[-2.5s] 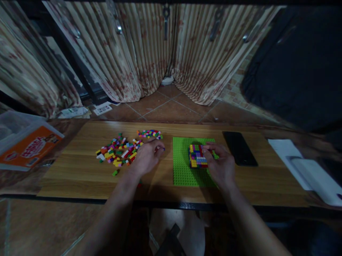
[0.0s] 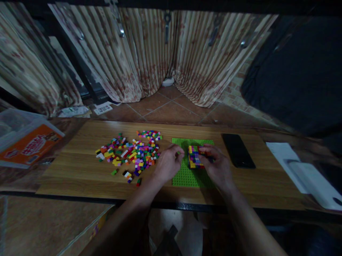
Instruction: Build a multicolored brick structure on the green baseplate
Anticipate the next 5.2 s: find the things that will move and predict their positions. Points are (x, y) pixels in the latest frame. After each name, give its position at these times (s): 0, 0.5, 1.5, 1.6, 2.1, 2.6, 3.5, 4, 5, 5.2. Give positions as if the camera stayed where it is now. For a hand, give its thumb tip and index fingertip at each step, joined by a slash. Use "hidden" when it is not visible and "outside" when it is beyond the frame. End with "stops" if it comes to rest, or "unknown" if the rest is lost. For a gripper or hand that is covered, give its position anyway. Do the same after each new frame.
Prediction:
small pale brick: hidden hidden hidden hidden hidden (160, 143) (190, 161) (194, 165) (196, 164) (193, 161)
left hand: (182, 155)/(185, 155) (152, 147)/(156, 144) (147, 149)/(153, 143) (147, 149)/(153, 143) (148, 149)/(153, 146) (159, 144)/(163, 143) (191, 161)/(191, 164) (194, 164)/(192, 164) (194, 164)/(191, 165) (193, 164)/(190, 166)
right hand: (200, 155)/(200, 151) (204, 152)/(202, 152) (202, 152)/(200, 152) (202, 152)/(200, 151) (203, 152)/(201, 151) (206, 151)/(203, 151) (206, 152)/(202, 151) (206, 152)/(201, 151) (202, 155)/(198, 154) (195, 157)/(196, 155)

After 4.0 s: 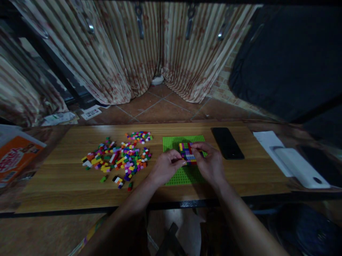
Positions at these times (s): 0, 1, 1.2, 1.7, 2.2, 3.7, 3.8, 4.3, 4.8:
left hand: (184, 162)/(183, 162) (185, 162)/(182, 164) (184, 162)/(181, 164) (184, 162)/(183, 164) (170, 154)/(170, 157) (136, 152)/(139, 151) (137, 152)/(140, 152) (130, 156)/(137, 151) (135, 152)/(139, 152)
right hand: (195, 149)/(191, 148) (191, 152)/(188, 151) (185, 154)/(185, 153) (184, 155)/(184, 155) (193, 148)/(191, 149) (189, 150)/(189, 150) stops

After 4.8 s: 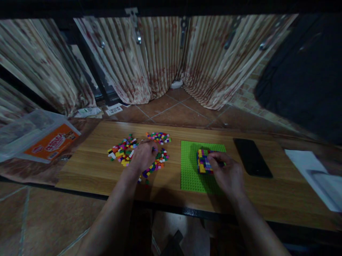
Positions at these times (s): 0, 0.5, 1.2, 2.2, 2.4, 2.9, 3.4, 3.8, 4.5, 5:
small lavender brick: hidden (187, 156) (204, 163) (210, 166) (209, 167) (206, 167) hidden hidden hidden hidden
left hand: (154, 151)/(157, 151) (190, 158)/(190, 157) (205, 162)/(202, 161) (203, 160)/(201, 163) (196, 159)/(196, 162) (199, 165)/(199, 168) (208, 170)/(202, 170) (207, 170)/(201, 170) (202, 171)/(199, 167) (173, 137)/(173, 142)
right hand: (210, 157)/(208, 159) (203, 160)/(202, 155) (204, 164)/(203, 162) (213, 170)/(211, 164) (212, 171)/(210, 165) (206, 172)/(205, 166) (208, 173)/(205, 165) (208, 173)/(206, 165) (210, 172)/(208, 162) (212, 167)/(208, 163)

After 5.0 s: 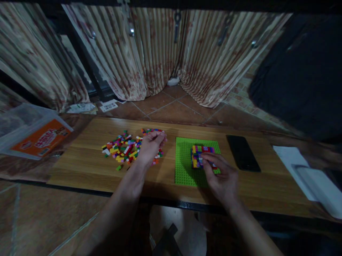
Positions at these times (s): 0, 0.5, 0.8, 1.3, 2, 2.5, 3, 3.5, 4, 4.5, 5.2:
small pink brick: hidden hidden (159, 154) (165, 154) (186, 157) (193, 164) (195, 165) (196, 165) (196, 165) hidden hidden
left hand: (167, 134)/(166, 139) (153, 132)/(152, 138) (151, 136)/(152, 139) (166, 146)/(165, 156) (186, 157)/(186, 163) (192, 165)/(194, 168) (195, 164)/(195, 169) (195, 164)/(195, 169) (195, 168)/(193, 158) (196, 169)/(193, 158) (194, 165)/(188, 153)
right hand: (204, 162)/(200, 158) (169, 159)/(163, 155) (163, 154)/(158, 152) (167, 153)/(163, 151) (208, 155)/(207, 153) (197, 166)/(196, 165) (197, 165)/(197, 165) (205, 161)/(203, 160) (212, 152)/(207, 147) (205, 152)/(204, 147) (228, 150)/(249, 152)

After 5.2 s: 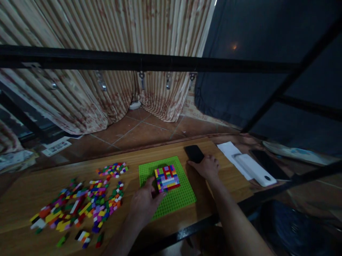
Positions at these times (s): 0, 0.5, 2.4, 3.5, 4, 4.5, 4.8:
left hand: (161, 192)/(155, 179) (161, 192)/(154, 179) (162, 192)/(155, 179) (160, 194)/(158, 186) stops
right hand: (189, 162)/(204, 158) (190, 160)/(204, 156) (184, 165)/(184, 157) (158, 178)/(158, 170) stops

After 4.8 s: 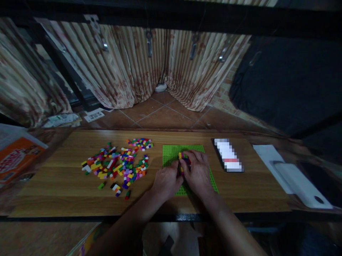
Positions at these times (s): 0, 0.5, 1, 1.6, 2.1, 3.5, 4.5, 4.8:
green baseplate with multicolored brick structure: (188, 169) (186, 168) (188, 168) (182, 170) stops
small white brick: hidden hidden hidden hidden hidden (165, 156) (180, 157) (192, 153)
left hand: (180, 175)/(180, 167) (182, 175)/(181, 166) (180, 171)/(180, 169) (170, 161)/(172, 154) (164, 158)/(169, 153) (164, 151)/(165, 147) (178, 160)/(179, 158) (166, 154)/(169, 152)
right hand: (182, 160)/(182, 153) (187, 157)/(188, 152) (195, 153)/(194, 151) (191, 159)/(192, 155) (190, 160)/(191, 155) (195, 155)/(192, 153) (181, 159)/(178, 159) (194, 155)/(189, 154)

